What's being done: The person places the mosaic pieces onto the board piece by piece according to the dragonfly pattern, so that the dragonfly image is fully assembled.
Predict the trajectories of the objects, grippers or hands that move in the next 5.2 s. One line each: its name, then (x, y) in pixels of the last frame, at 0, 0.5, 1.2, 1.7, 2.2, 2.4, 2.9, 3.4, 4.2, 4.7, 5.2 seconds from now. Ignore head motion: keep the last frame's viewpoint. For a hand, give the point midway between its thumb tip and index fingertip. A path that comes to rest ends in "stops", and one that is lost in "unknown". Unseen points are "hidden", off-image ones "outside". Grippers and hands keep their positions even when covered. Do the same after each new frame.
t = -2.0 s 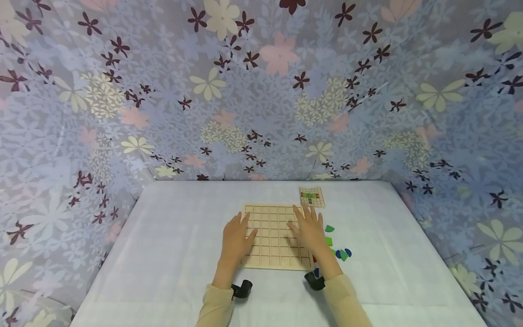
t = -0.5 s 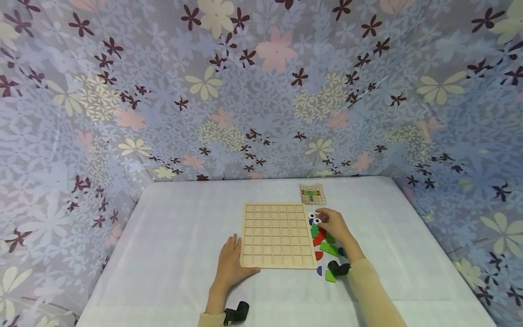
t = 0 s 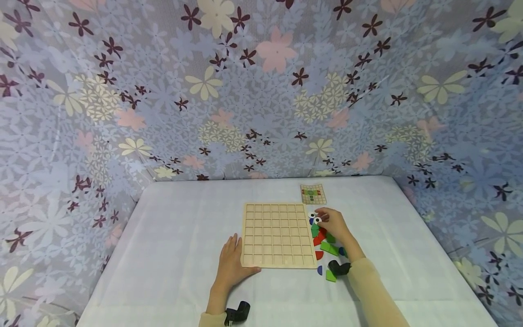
white eye piece: (317, 221) (316, 219) (305, 217) (296, 215) (276, 212) (271, 213) stops
right hand: (321, 216) (321, 215) (319, 208) (304, 207) (283, 204) (278, 204) (272, 206) (273, 208) (281, 204) (315, 202) (317, 208)

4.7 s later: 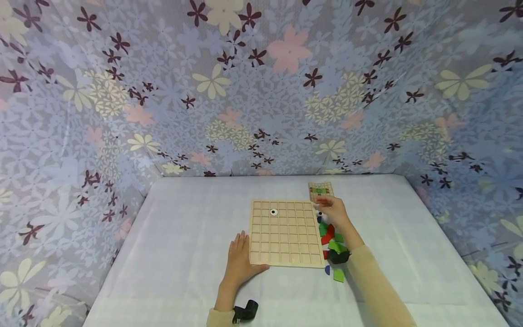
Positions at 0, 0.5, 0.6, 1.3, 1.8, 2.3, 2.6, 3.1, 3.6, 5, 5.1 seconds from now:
white eye piece: (320, 214) (319, 214) (320, 214) (324, 216) (324, 216) (322, 213) (314, 208) (289, 208) (283, 210) stops
right hand: (322, 203) (325, 209) (325, 210) (328, 212) (327, 213) (327, 210) (318, 205) (295, 205) (288, 208) stops

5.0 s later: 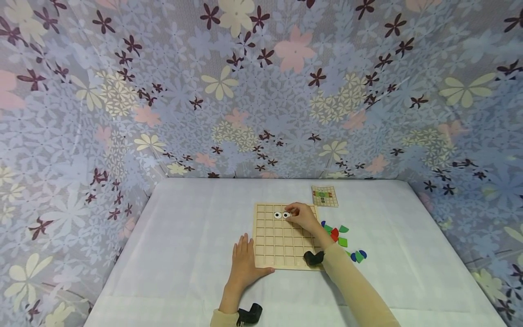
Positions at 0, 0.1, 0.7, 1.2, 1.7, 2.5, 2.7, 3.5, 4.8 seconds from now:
green quarter-circle piece: (328, 229) (328, 229) (328, 229) (328, 229) (328, 229) (329, 224) (330, 224) (328, 222) (289, 229)
right hand: (291, 214) (291, 213) (305, 208) (325, 211) (330, 222) (331, 221) (331, 220) (330, 217) (290, 225)

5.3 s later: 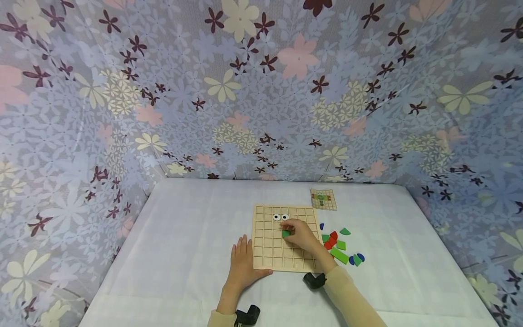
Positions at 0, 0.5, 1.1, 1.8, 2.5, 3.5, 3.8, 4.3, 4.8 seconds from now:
green quarter-circle piece: (345, 232) (345, 232) (345, 232) (345, 232) (340, 234) (335, 228) (314, 225) (292, 224) (278, 228)
right hand: (288, 230) (287, 230) (312, 221) (347, 229) (345, 232) (340, 225) (319, 222) (297, 221) (283, 226)

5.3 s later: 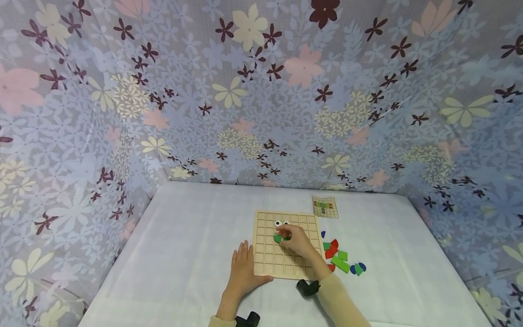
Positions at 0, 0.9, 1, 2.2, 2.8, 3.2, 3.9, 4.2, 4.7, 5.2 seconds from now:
green quarter-circle piece: (327, 245) (327, 245) (327, 245) (326, 245) (328, 242) (327, 241) (327, 236) (323, 231) (308, 226) (295, 226)
right hand: (284, 235) (284, 235) (284, 235) (330, 239) (333, 238) (332, 237) (331, 231) (327, 226) (311, 222) (298, 222)

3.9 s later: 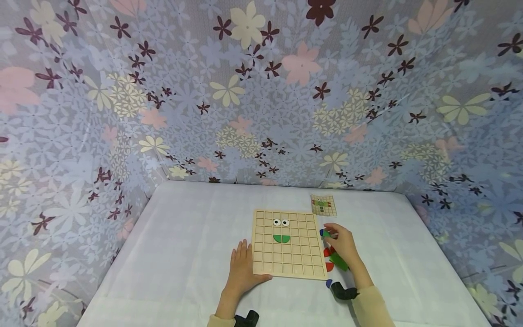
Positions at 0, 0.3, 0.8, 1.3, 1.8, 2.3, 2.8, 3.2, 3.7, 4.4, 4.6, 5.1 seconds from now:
green quarter-circle piece: (326, 234) (322, 229) (306, 224) (294, 225) (286, 226) (284, 230) stops
right hand: (330, 230) (325, 224) (310, 221) (297, 221) (289, 223) (288, 227) (288, 226) (292, 224) (318, 230) (351, 249) (358, 255) (364, 262)

